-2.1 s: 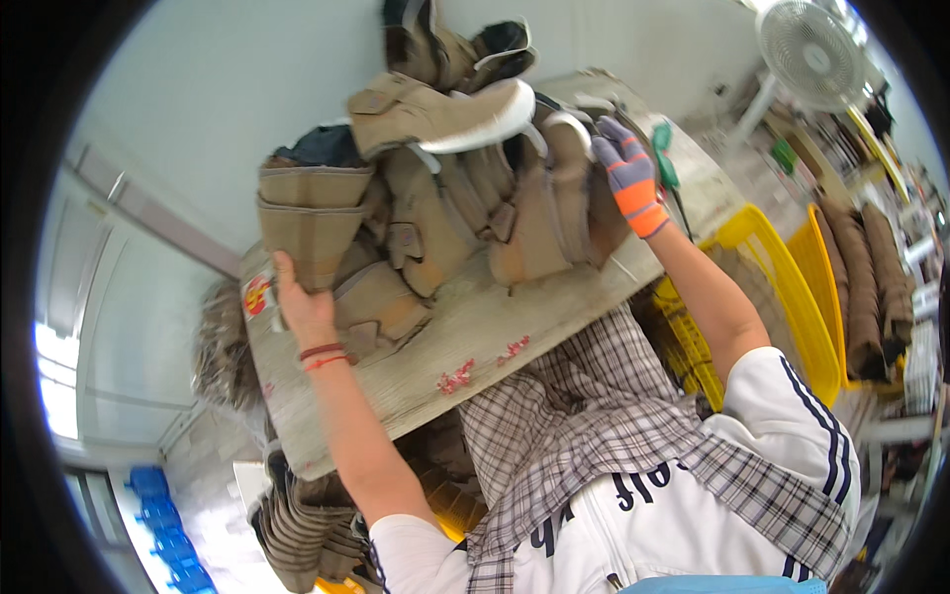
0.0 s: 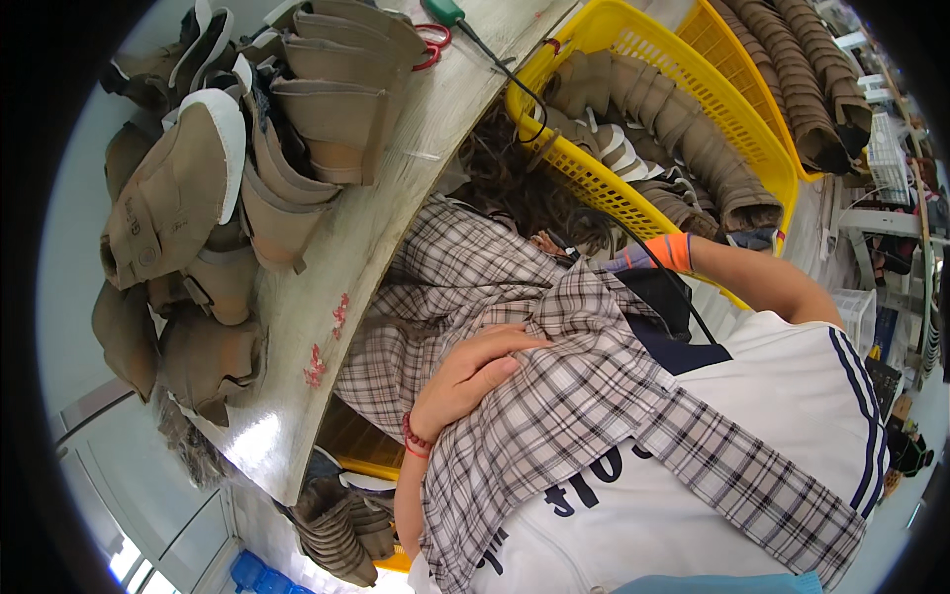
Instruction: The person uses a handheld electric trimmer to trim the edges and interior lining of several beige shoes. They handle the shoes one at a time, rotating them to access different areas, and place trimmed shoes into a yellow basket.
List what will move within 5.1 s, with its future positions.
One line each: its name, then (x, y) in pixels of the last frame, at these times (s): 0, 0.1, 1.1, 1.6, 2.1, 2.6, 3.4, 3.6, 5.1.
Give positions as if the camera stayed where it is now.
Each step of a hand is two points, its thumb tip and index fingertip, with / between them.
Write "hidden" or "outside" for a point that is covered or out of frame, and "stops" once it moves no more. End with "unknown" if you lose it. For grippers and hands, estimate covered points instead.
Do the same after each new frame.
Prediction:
green electric trimmer: (442, 10) (442, 10) outside outside outside (185, 436) (288, 511) (286, 518) (238, 515)
beige shoe upper: (278, 226) (278, 226) (247, 229) (231, 175) (191, 396) (255, 503) (265, 504) (263, 516) (219, 501)
left hand: (519, 364)/(543, 346) (519, 364)/(540, 349) (310, 237)/(295, 228) (277, 190)/(267, 181) (235, 365)/(218, 341) (265, 501)/(247, 473) (269, 487)/(255, 462) (267, 490)/(254, 465) (327, 417)/(303, 400)
right hand: (613, 268)/(618, 271) (613, 271)/(618, 274) outside outside outside (391, 168)/(391, 130) (404, 351)/(349, 294) (401, 357)/(344, 302) (325, 414)/(292, 348)

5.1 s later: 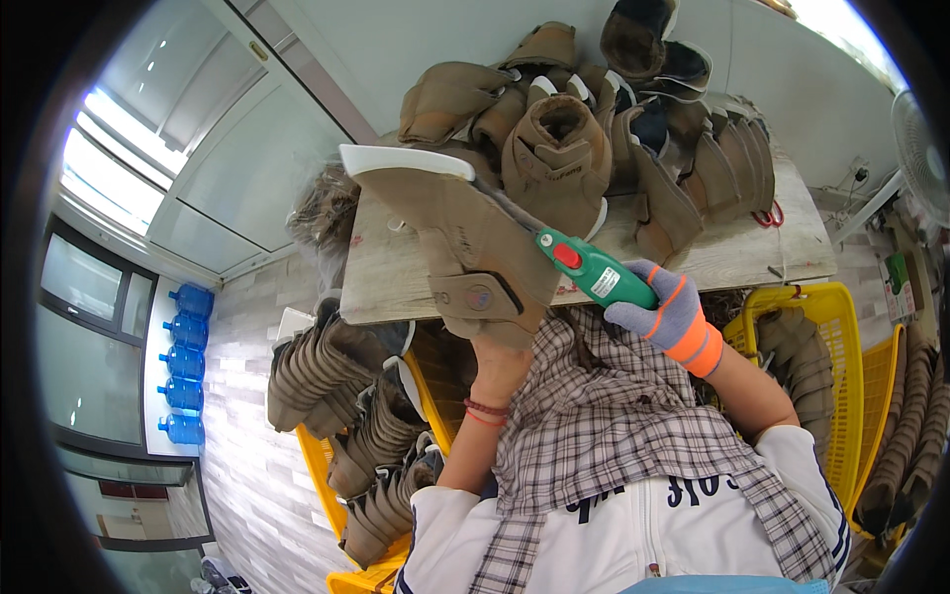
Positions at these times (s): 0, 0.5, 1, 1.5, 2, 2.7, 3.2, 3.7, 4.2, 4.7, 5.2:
green electric trimmer: (594, 272) (625, 246) (681, 271) (665, 287) (652, 284) (608, 304) (593, 317) (591, 307) (607, 281) (641, 248) (652, 269)
beige shoe upper: (472, 249) (534, 248) (372, 277) (358, 273) (358, 273) (358, 273) (358, 273) (358, 273) (358, 273) (358, 273) hidden
beige shoe upper: (459, 196) (459, 196) (459, 196) (452, 189) (401, 214) (430, 261) (455, 301) (459, 285) (480, 257) (514, 264) (346, 242)
left hand: (523, 326)/(537, 300) (563, 328)/(551, 290) (379, 320)/(374, 304) (494, 208)/(495, 211) (386, 248)/(387, 235) unknown
right hand: (607, 316)/(616, 275) (638, 286)/(637, 264) (689, 297)/(692, 290) (673, 314)/(676, 302) (660, 313)/(668, 295) (623, 342)/(638, 286) (609, 363)/(619, 297) (605, 355)/(609, 295) (622, 325)/(626, 284) (656, 287)/(654, 266) (666, 297)/(667, 285)

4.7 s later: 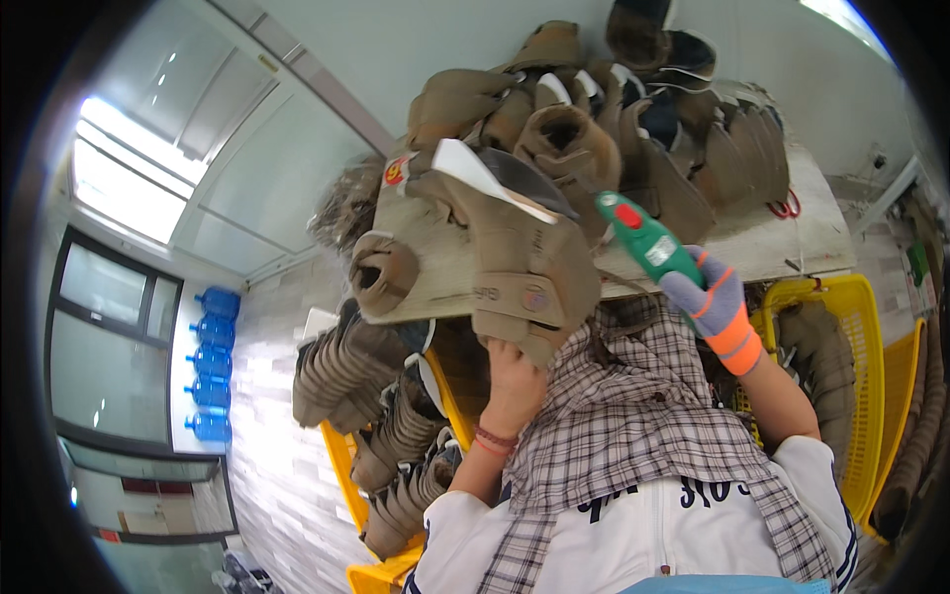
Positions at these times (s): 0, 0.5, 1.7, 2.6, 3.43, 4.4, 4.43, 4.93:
green electric trimmer: (650, 242) (665, 264) (670, 278) (629, 307) (602, 298) (615, 263) (615, 263) (653, 270)
beige shoe upper: (522, 260) (368, 241) (368, 226) stops
beige shoe upper: (568, 160) (568, 160) (461, 270) (485, 282) (472, 275) (535, 269) (536, 269) (487, 288)
left hand: (536, 351)/(544, 323) (383, 269)/(373, 263) (382, 282)/(401, 259) (426, 302)/(436, 269) (520, 331)/(525, 314) (550, 363)/(568, 338) (551, 364)/(571, 338) (514, 376)/(528, 341)
right hand: (665, 281)/(664, 260) (678, 291)/(681, 280) (675, 320)/(697, 266) (645, 350)/(658, 283) (617, 344)/(620, 283) (634, 294)/(635, 282) (634, 294)/(634, 283) (665, 294)/(667, 285)

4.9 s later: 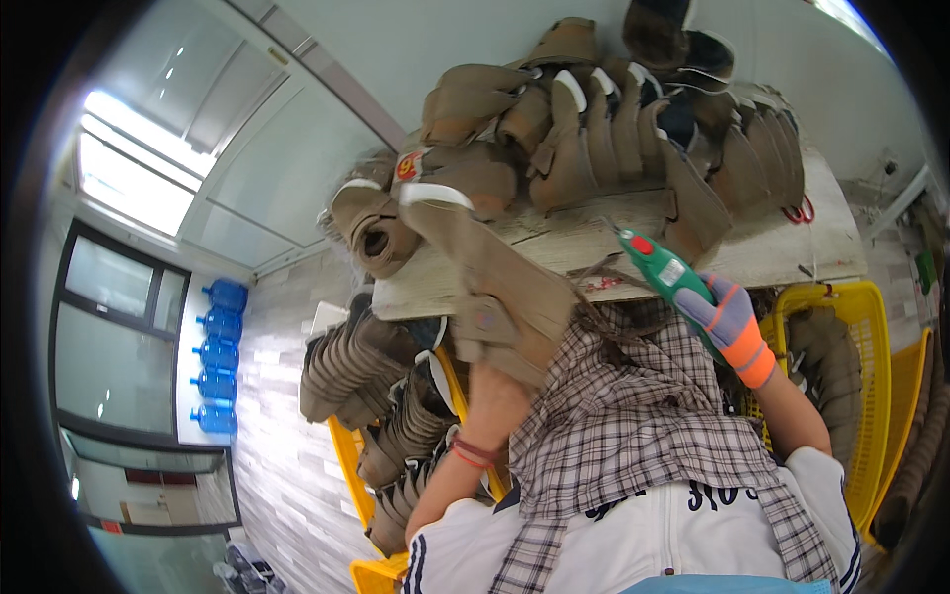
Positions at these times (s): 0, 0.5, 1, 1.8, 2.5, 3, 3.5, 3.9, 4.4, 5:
green electric trimmer: (667, 273) (677, 282) (672, 276) (654, 294) (662, 308) (646, 311) (640, 290) (649, 264) (666, 247) (726, 273)
beige shoe upper: (497, 290) (369, 218) stops
beige shoe upper: (472, 175) (472, 175) (472, 175) (454, 287) (509, 275) (510, 267) (510, 247) (524, 233) (553, 267) (480, 252)
left hand: (525, 379)/(539, 344) (373, 265)/(381, 252) (479, 232)/(479, 230) (373, 297)/(399, 271) (426, 277)/(455, 253) (439, 314)/(448, 271) (533, 322)/(529, 296) (569, 322)/(577, 301) (572, 362)/(582, 337) (517, 278)/(498, 255)
right hand: (678, 298)/(679, 288) (688, 305)/(689, 300) (683, 299)/(685, 296) (663, 332)/(680, 279) (671, 348)/(691, 285) (658, 356)/(672, 290) (653, 336)/(658, 279) (665, 309)/(665, 272) (683, 281)/(678, 259) (728, 302)/(731, 289)

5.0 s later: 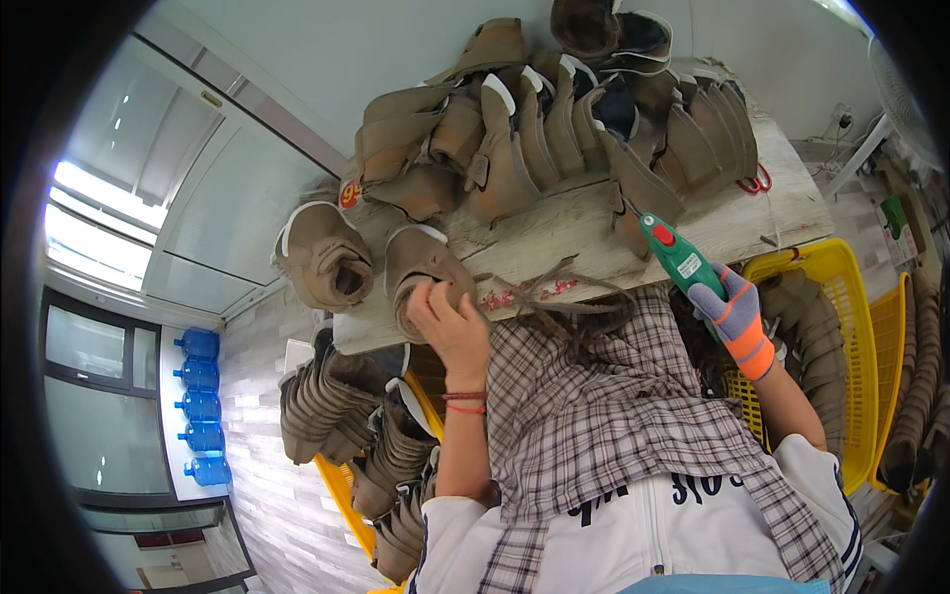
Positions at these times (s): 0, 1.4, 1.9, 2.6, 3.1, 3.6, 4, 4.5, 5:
green electric trimmer: (683, 260) (625, 287) (619, 301) (608, 288) (612, 265) (619, 249) (663, 249) (665, 254) (659, 262)
beige shoe upper: (426, 278) hidden hidden (455, 310) stops
beige shoe upper: (499, 160) (449, 269) (462, 284) (449, 275) (452, 232) (492, 239) (367, 227) (396, 215) (396, 215)
beige shoe upper: (534, 137) (534, 137) (534, 137) (534, 137) (534, 137) (534, 137) (534, 137) (525, 170) (455, 220)
left hand: (468, 296)/(445, 277) (369, 290)/(390, 269) (382, 310)/(399, 283) (479, 349)/(460, 317) (530, 319)/(532, 300) (558, 342)/(569, 318) (412, 312)/(399, 289) (580, 217)/(565, 215) (374, 226)/(390, 201)
right hand: (689, 289)/(690, 274) (637, 326)/(650, 266) (633, 342)/(644, 274) (621, 341)/(627, 271) (626, 321)/(630, 258) (642, 297)/(634, 258) (671, 279)/(671, 258) (675, 283)/(675, 267) (664, 302)/(683, 252)

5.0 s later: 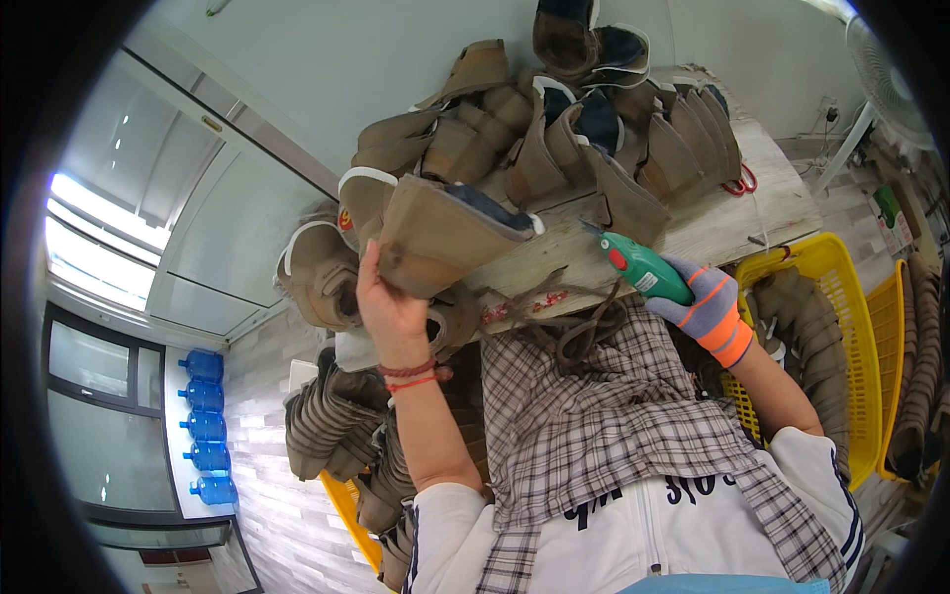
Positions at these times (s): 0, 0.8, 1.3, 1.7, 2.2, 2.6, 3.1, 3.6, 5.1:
green electric trimmer: (644, 269) (632, 285) (619, 280) (610, 271) (606, 253) (612, 245) (677, 219) (693, 235) (633, 278)
beige shoe upper: (442, 238) (487, 262) (490, 247) (481, 235) (474, 209) (498, 231) (440, 145) (437, 127) hidden
beige shoe upper: (534, 153) (534, 153) (534, 153) (534, 153) (534, 153) (534, 153) (534, 153) (547, 154) (474, 242)
left hand: (370, 245)/(384, 221) (407, 271)/(419, 254) (418, 283)/(429, 242) (469, 297)/(457, 252) (532, 301)/(531, 280) (560, 322)/(560, 304) (480, 229)/(446, 204) (547, 194)/(530, 191) (378, 255)/(398, 233)
right hand: (651, 307)/(668, 257) (641, 324)/(658, 262) (628, 323)/(642, 259) (622, 318)/(626, 258) (622, 295)/(624, 255) (634, 282)/(625, 257) (686, 242)/(680, 236) (700, 257)/(698, 254) (641, 319)/(660, 253)

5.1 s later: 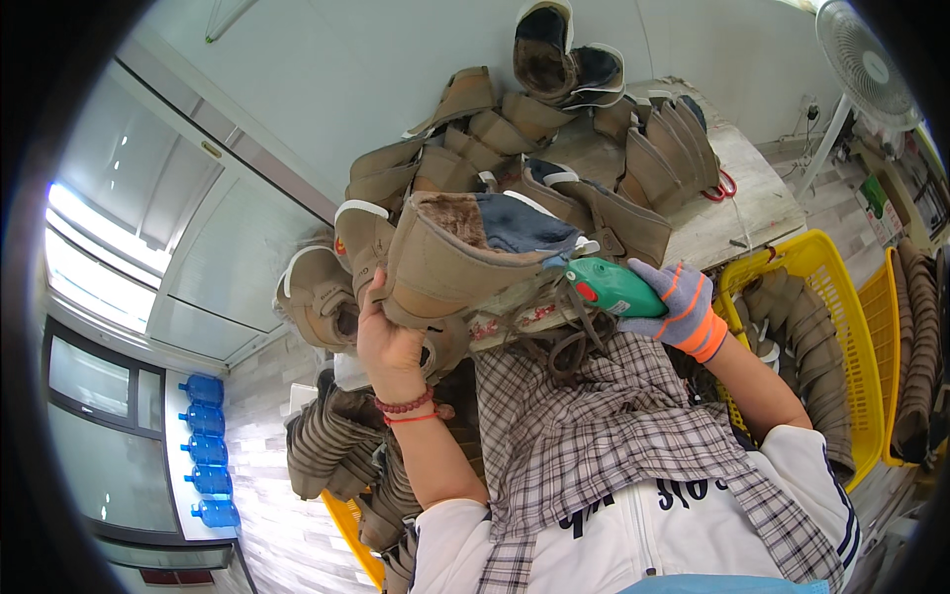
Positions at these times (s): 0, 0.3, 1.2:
green electric trimmer: (613, 287) (607, 293) (589, 269)
beige shoe upper: (460, 260) (478, 260) (484, 230)
left hand: (373, 274)/(391, 254) (380, 281)/(398, 253) (474, 307)/(467, 278)
right hand: (623, 326)/(637, 261) (617, 335)/(631, 266) (604, 318)/(608, 258)

